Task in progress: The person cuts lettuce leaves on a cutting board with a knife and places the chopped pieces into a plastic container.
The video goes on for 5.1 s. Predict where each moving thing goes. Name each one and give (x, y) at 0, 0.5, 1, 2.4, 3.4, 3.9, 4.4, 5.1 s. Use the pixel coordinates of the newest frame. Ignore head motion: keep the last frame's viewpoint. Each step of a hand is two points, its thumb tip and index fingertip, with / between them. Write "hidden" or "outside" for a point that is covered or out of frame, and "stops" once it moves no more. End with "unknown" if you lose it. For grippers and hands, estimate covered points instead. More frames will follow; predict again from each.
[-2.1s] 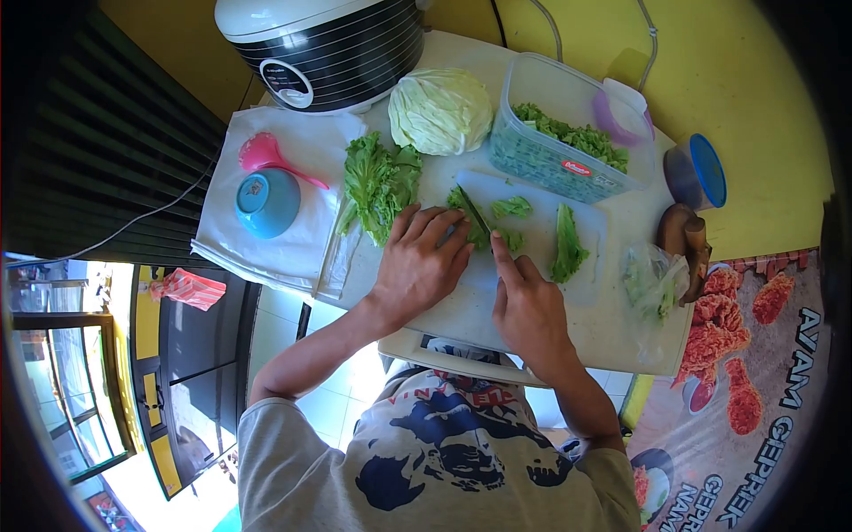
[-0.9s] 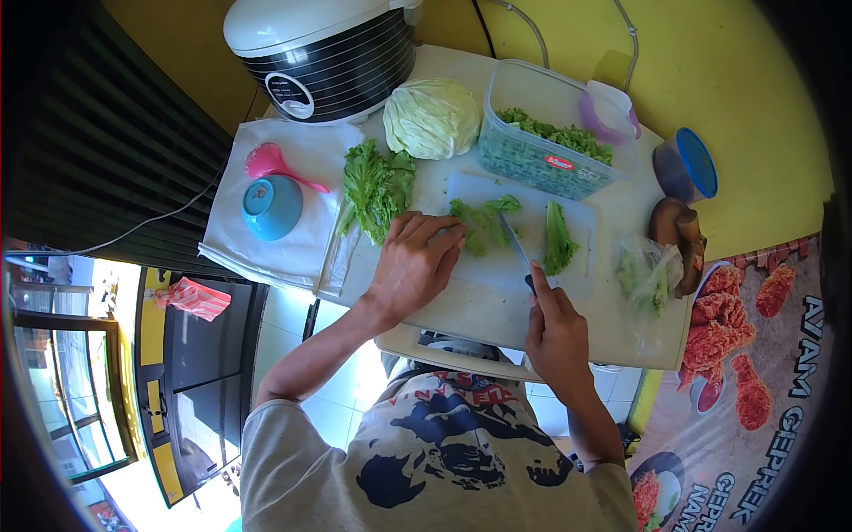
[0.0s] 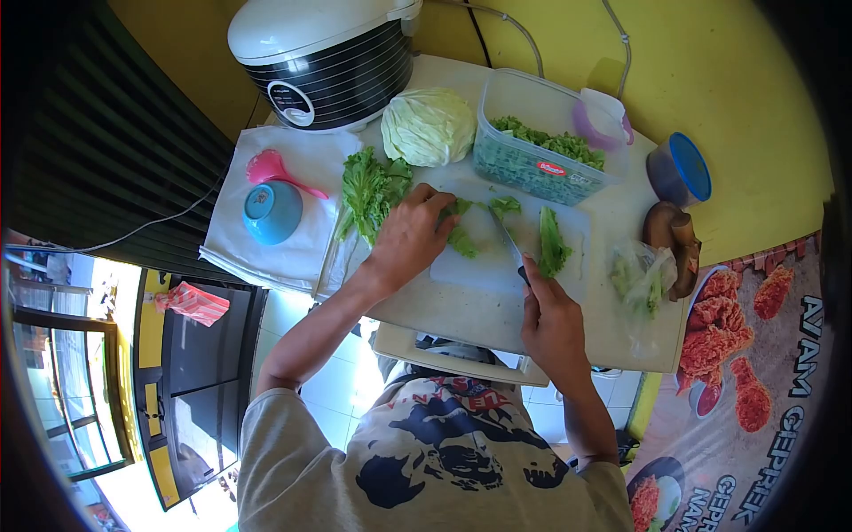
black-handled kitchen knife: (516, 254) (513, 246) (500, 193) (493, 265) (495, 257) (498, 263) (493, 268) (487, 274)
green lettuce leaf: (457, 227) (459, 224) (461, 245) (466, 229) (466, 226) (453, 240) (454, 235) (455, 232)
left hand: (450, 219)/(447, 201) (458, 226)/(458, 206) (466, 240)/(467, 208) (462, 238)/(462, 233) (463, 239)/(462, 232) (458, 249)/(454, 207) (443, 243)/(444, 218) (449, 238)/(440, 234)
right hand: (527, 296)/(526, 254) (517, 286)/(524, 247) (487, 237)/(499, 212) (502, 317)/(505, 269) (514, 312)/(505, 260) (510, 311)/(509, 266) (503, 317)/(505, 271) (498, 318)/(496, 275)

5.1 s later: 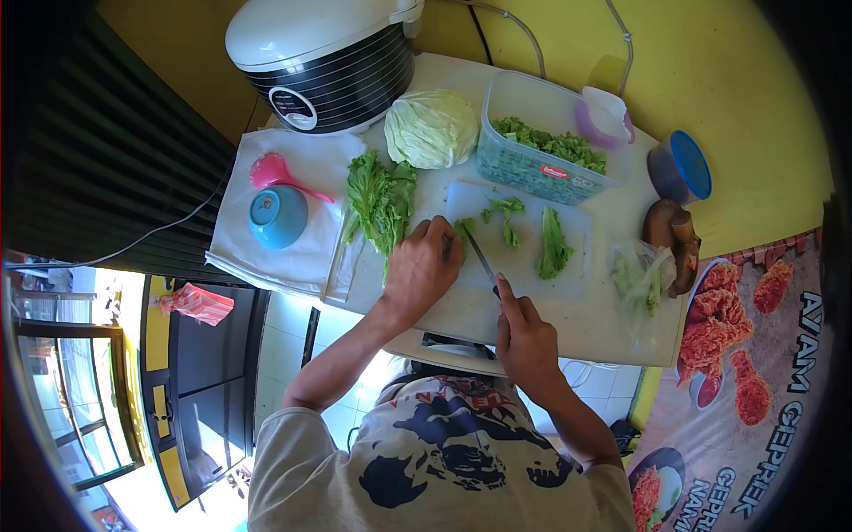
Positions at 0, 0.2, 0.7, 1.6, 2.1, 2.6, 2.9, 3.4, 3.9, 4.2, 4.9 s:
black-handled kitchen knife: (491, 275) (490, 272) (482, 259) (509, 258) (495, 257) (502, 267) (511, 266) (505, 264) (493, 254) (497, 256) (490, 253)
left hand: (454, 240)/(445, 236) (452, 240)/(444, 235) (450, 240)/(448, 233) (463, 236)/(465, 209) (449, 243)/(456, 221) (455, 236)/(456, 215) (462, 225)/(466, 214) (458, 223)/(462, 195) (453, 248)/(458, 225) (449, 245)/(456, 222) (444, 245)/(457, 223)
right hand: (502, 317)/(501, 276) (503, 314)/(498, 273) (501, 306)/(491, 263) (518, 301)/(519, 263) (511, 300)/(506, 261) (515, 305)/(512, 269) (521, 307)/(521, 271) (517, 306)/(515, 270) (508, 294)/(503, 255) (510, 300)/(505, 259) (506, 297)/(499, 255)

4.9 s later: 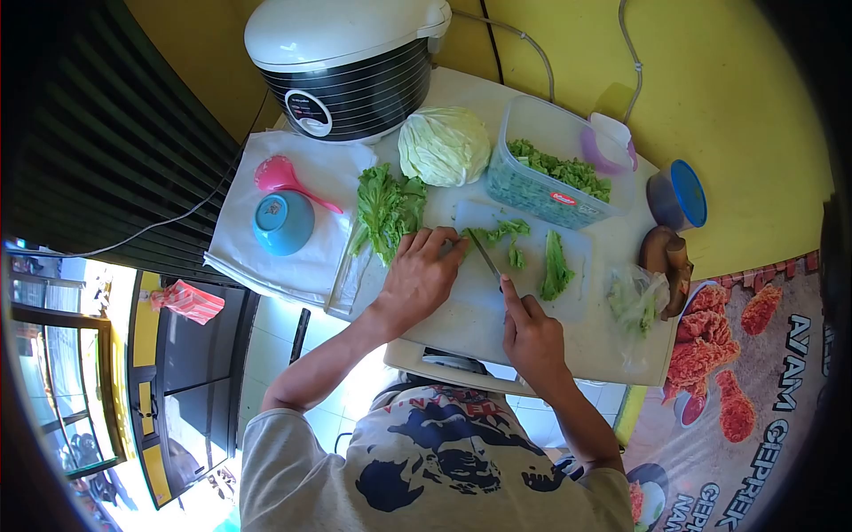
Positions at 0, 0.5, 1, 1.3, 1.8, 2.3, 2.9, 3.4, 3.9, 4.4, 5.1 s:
black-handled kitchen knife: (495, 273) (501, 282) (514, 280) (516, 285) (499, 287) (496, 289) (493, 284) (505, 279) (500, 289) (507, 288) (495, 289)
left hand: (451, 262)/(465, 242) (454, 264)/(465, 242) (465, 264)/(472, 244) (464, 266)/(477, 244) (461, 274)/(470, 255) (460, 275)/(470, 254) (460, 275)/(470, 255) (460, 275)/(471, 252) (458, 260)/(456, 231) (463, 262)/(475, 237) (462, 278)/(469, 252)
right hand: (508, 316)/(505, 275) (510, 326)/(510, 288) (519, 317)/(522, 282) (521, 325)/(525, 290) (507, 330)/(508, 293) (505, 332)/(506, 293) (502, 327)/(502, 287) (512, 316)/(514, 283) (507, 326)/(509, 293) (513, 326)/(515, 294) (504, 328)/(504, 295)

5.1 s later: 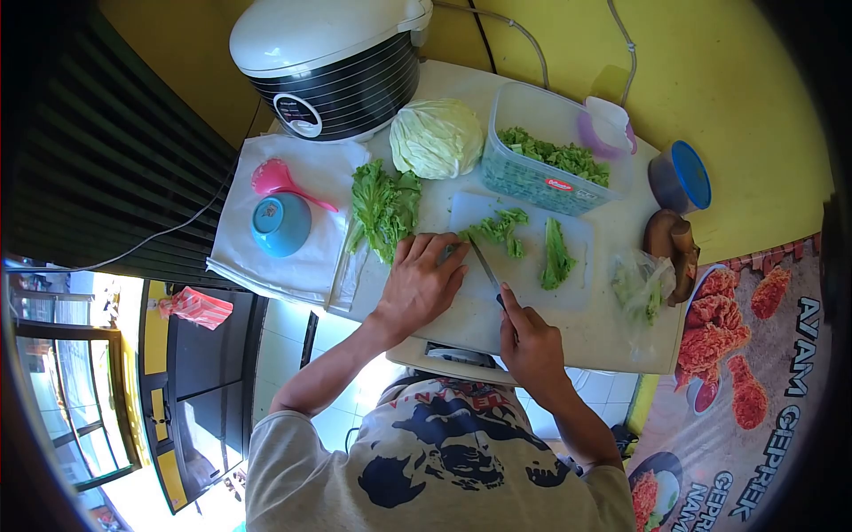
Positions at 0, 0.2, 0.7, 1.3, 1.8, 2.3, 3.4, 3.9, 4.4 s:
black-handled kitchen knife: (494, 281) (492, 279) (493, 279) (496, 276) (490, 287) (487, 282) (507, 283) (525, 281) (526, 284)
green lettuce leaf: (454, 246) (453, 247) (454, 245) (456, 243) (453, 250) (454, 246) (473, 237) (480, 241) (478, 243)
left hand: (460, 270)/(466, 244) (460, 271)/(465, 245) (460, 271)/(465, 244) (458, 275)/(462, 239) (456, 280)/(460, 251) (456, 280)/(459, 250) (465, 243)/(470, 225) (481, 253)/(491, 225) (485, 248)/(486, 238)
right hand: (505, 320)/(503, 285) (501, 319)/(500, 283) (502, 323)/(500, 284) (505, 316)/(506, 281) (502, 325)/(498, 291) (498, 322)/(493, 283) (517, 325)/(516, 286) (530, 320)/(535, 284) (532, 323)/(535, 291)

